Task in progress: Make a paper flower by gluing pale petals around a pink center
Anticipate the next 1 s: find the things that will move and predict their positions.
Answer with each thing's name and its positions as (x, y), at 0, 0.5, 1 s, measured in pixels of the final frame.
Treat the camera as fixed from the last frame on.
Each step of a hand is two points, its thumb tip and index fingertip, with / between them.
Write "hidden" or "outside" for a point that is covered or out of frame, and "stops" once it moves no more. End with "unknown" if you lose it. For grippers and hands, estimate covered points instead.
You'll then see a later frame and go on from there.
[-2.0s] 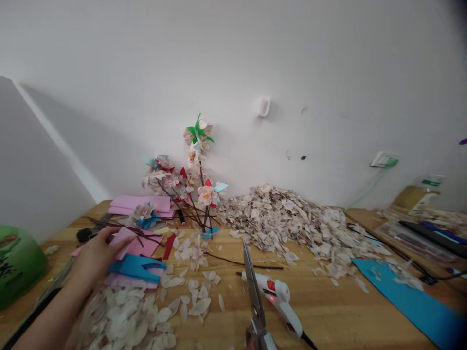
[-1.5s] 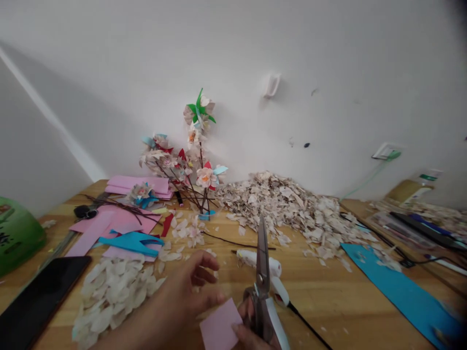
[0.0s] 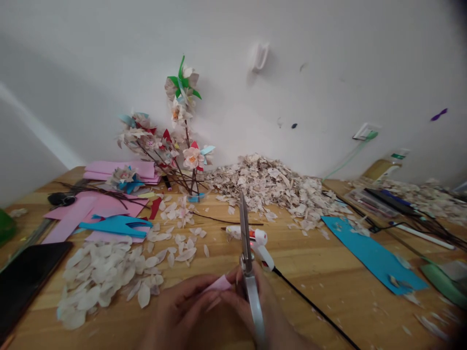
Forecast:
small pink paper square: (220, 285) (216, 297) (213, 303)
left hand: (218, 293)/(227, 282) (221, 286)/(226, 286) (221, 286)/(224, 299)
right hand: (220, 291)/(234, 282) (219, 280)/(233, 269) (219, 283)/(233, 273)

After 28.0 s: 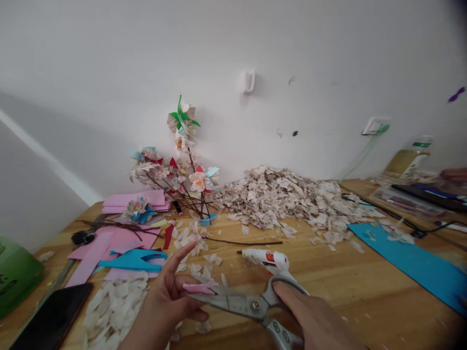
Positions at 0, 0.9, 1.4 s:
left hand: (205, 303)/(190, 244) (211, 297)/(191, 243) (208, 294)/(192, 245)

